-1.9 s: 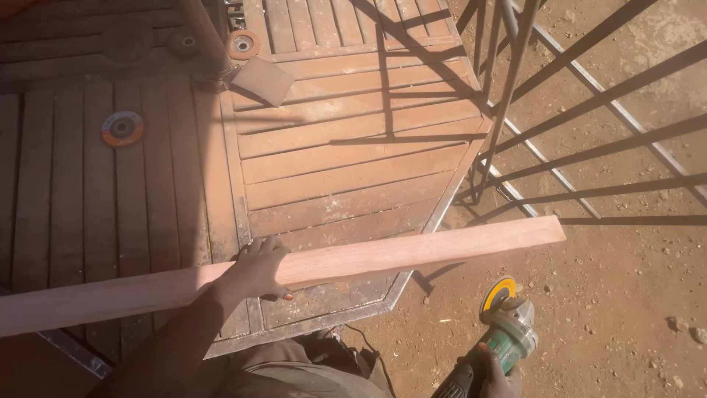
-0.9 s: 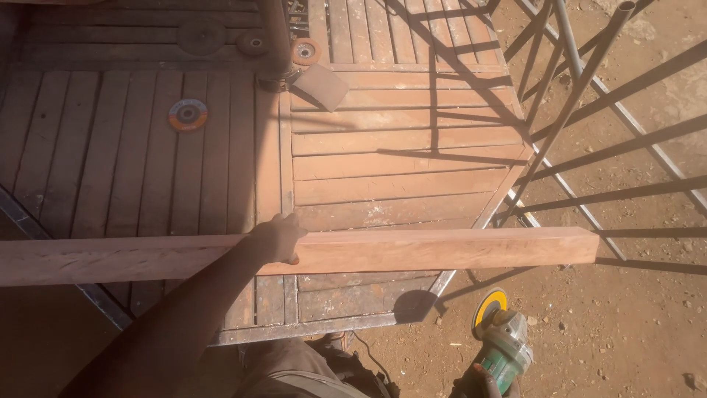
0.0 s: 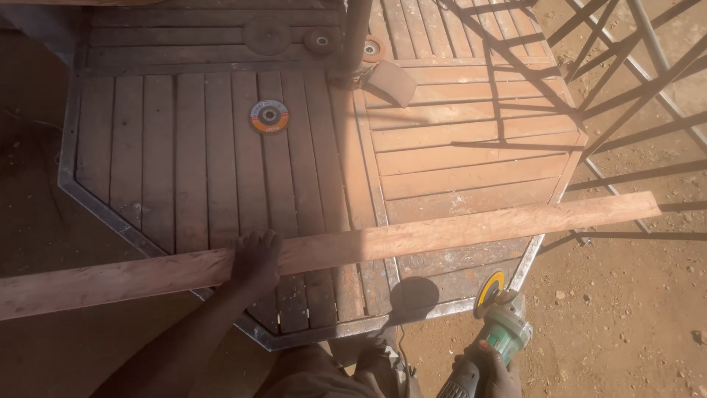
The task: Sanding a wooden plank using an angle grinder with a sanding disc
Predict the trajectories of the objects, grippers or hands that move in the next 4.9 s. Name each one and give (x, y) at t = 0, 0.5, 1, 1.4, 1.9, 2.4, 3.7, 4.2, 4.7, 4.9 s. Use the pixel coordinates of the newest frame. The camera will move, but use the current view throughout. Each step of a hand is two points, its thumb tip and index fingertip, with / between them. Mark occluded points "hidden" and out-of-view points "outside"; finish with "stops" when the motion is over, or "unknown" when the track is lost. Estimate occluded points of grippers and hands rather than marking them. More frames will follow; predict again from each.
long wooden plank: (315, 252) (317, 258) (317, 265) (257, 288) (123, 304) (98, 334) (163, 291) (164, 279) stops
green angle grinder with yellow sanding disc: (497, 337) (411, 396) outside outside outside outside outside outside outside outside
left hand: (270, 272)/(276, 244) (242, 293)/(238, 247) (75, 334)/(42, 298) (21, 345)/(12, 299) outside/(29, 317) outside/(8, 331) (20, 295)/(45, 307) outside/(32, 323) outside/(35, 320) outside/(39, 318)
right hand: (481, 343)/(478, 348) outside outside outside outside outside outside outside outside outside

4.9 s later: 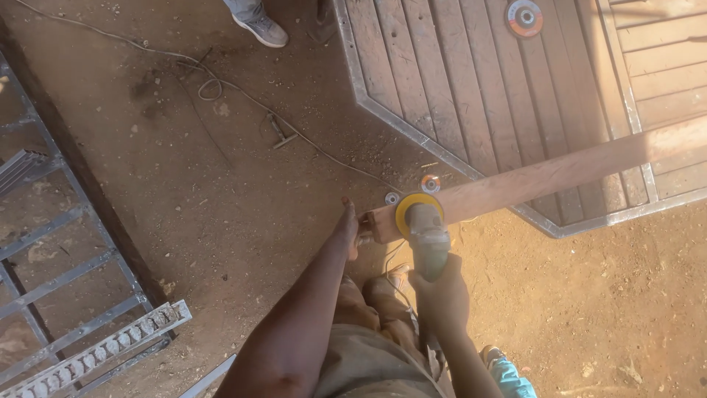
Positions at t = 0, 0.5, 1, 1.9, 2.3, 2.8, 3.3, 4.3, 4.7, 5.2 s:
long wooden plank: (591, 164) (596, 163) (597, 163) (593, 164) (593, 161) (602, 158) (604, 161) (618, 157) (616, 157) (615, 162)
green angle grinder with yellow sanding disc: (429, 250) (432, 254) (423, 260) (414, 248) (416, 238) (420, 242) (494, 237) (459, 233) (516, 226) (499, 244)
left hand: (341, 200)/(380, 217) (342, 196)/(380, 216) (347, 195)/(380, 219) (341, 199)/(380, 216) (341, 199)/(379, 217) (357, 200)/(374, 216) (370, 213)/(375, 226) (368, 207)/(379, 223) (369, 208)/(378, 221) (352, 198)/(377, 219)
right hand: (415, 277)/(435, 272) (414, 280)/(435, 281) (411, 291)/(431, 287) (408, 278)/(427, 270) (411, 270)/(430, 262) (418, 273)/(436, 262) (482, 257)/(503, 250) (464, 261)/(478, 249) (501, 248)/(521, 246) (488, 267)/(504, 263)

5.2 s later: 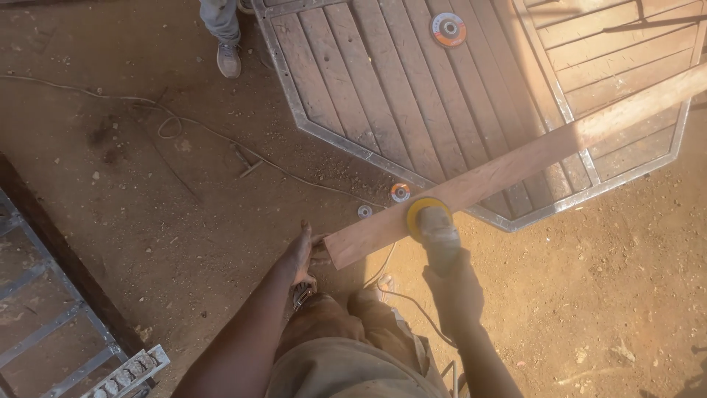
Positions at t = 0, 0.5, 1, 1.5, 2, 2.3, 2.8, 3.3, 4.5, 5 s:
green angle grinder with yellow sanding disc: (440, 247) (367, 277) (420, 270) (431, 267) (362, 270) (443, 252) (366, 249) (387, 241) (523, 207) (450, 227)
left hand: (302, 219)/(333, 235) (292, 227)/(337, 241) (289, 226)/(337, 241) (286, 224)/(334, 238) (281, 226)/(333, 237) (281, 218)/(330, 228) (280, 216)/(331, 227) (279, 210)/(329, 220) (310, 201)/(308, 211) (322, 198)/(309, 202)
right hand: (431, 271)/(448, 264) (366, 302)/(388, 295) (411, 300)/(427, 290) (418, 294)/(437, 292) (371, 305)/(384, 285) (428, 279)/(449, 273) (368, 283)/(384, 258) (380, 271)/(400, 258) (507, 226)/(529, 221) (465, 254)/(468, 230)

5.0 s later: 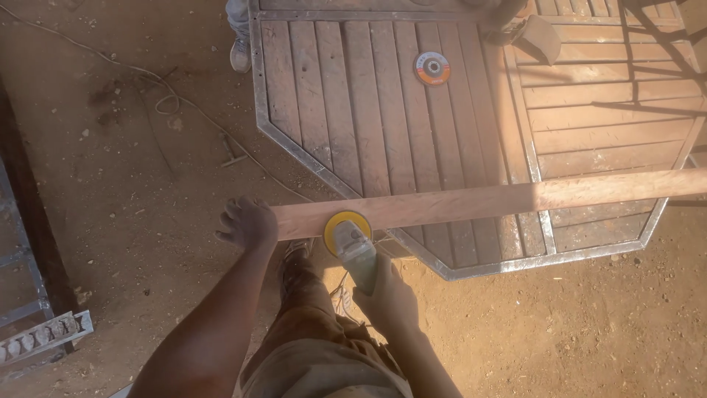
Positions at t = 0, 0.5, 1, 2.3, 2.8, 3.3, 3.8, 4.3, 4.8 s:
long wooden plank: (492, 201) (492, 200) (492, 203) (500, 200) (496, 197) (493, 199) (491, 202) (500, 205) (515, 201)
green angle grinder with yellow sanding disc: (358, 258) (467, 228) (423, 221) (451, 224) (517, 227) (410, 238) (525, 232) stops
left hand: (257, 201)/(246, 202) (295, 218)/(261, 206) (314, 237)/(282, 209) (311, 240)/(282, 205) (316, 247)/(303, 206) (312, 249)/(303, 210) (312, 247)/(305, 204) (357, 233)/(355, 206) (394, 200)/(395, 196)
right hand: (363, 290)/(377, 266) (444, 247)/(470, 236) (411, 243)/(431, 235) (439, 247)/(462, 234) (493, 241)/(517, 246) (414, 270)/(429, 254) (507, 252)/(527, 252) (529, 261)/(532, 254) (524, 260)/(536, 241)

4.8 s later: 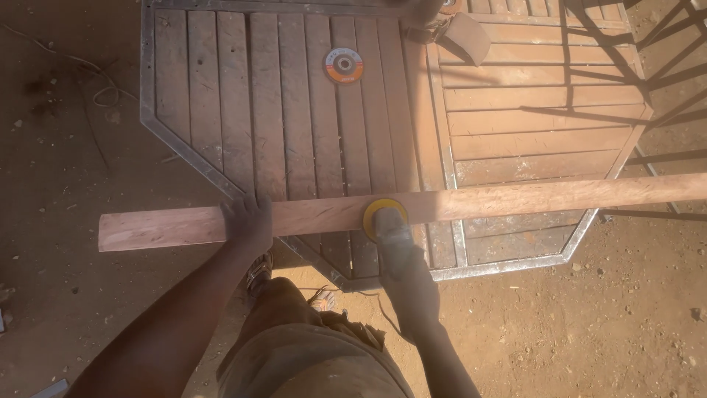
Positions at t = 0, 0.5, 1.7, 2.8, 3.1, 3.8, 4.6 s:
green angle grinder with yellow sanding disc: (395, 245) (485, 241) (386, 225) (362, 213) (483, 205) (280, 226) (228, 229)
left hand: (263, 203)/(260, 199) (262, 197)/(261, 199) (260, 192)/(259, 200) (260, 191)/(259, 205) (260, 192)/(259, 201) (227, 255)/(227, 211) (190, 256)/(182, 210)
right hand: (388, 275)/(409, 253) (471, 266)/(488, 250) (385, 250)/(404, 236) (360, 241)/(377, 224) (465, 226)/(490, 228) (285, 257)/(301, 241) (226, 263)/(247, 249)

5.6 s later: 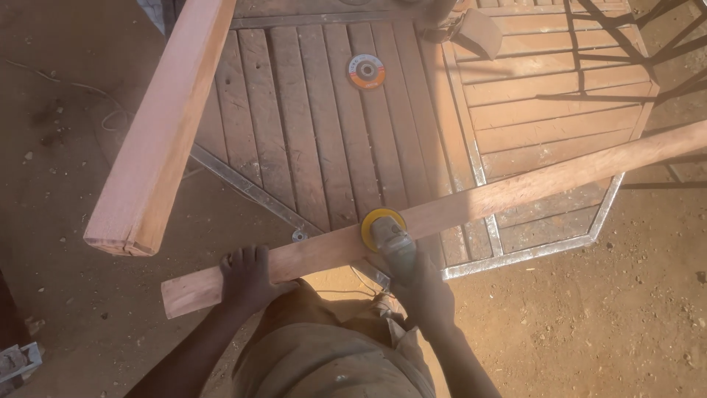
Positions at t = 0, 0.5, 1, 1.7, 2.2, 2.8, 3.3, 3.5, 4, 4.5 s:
long wooden plank: (436, 214) (454, 210) (441, 211) (464, 209) (452, 212) (456, 212) (458, 207) stops
green angle grinder with yellow sanding disc: (398, 251) (551, 213) (524, 224) (491, 235) (550, 223) (578, 229) (476, 230) (500, 223) (615, 193) (603, 185)
left hand: (296, 285)/(262, 258) (380, 219)/(364, 221) (375, 222)/(359, 217) (395, 250)/(365, 221) (372, 242)/(367, 224) (384, 220)/(384, 219) (371, 244)/(370, 227) (371, 244)/(371, 225) (395, 243)/(394, 213) (401, 220)/(397, 220)
right hand: (403, 285)/(411, 269) (537, 235)/(556, 226) (520, 255)/(530, 240) (503, 259)/(505, 241) (542, 250)/(558, 237) (563, 252)/(580, 241) (488, 261)/(493, 240) (504, 254)/(510, 236) (605, 214)/(623, 203) (601, 211)/(610, 196)

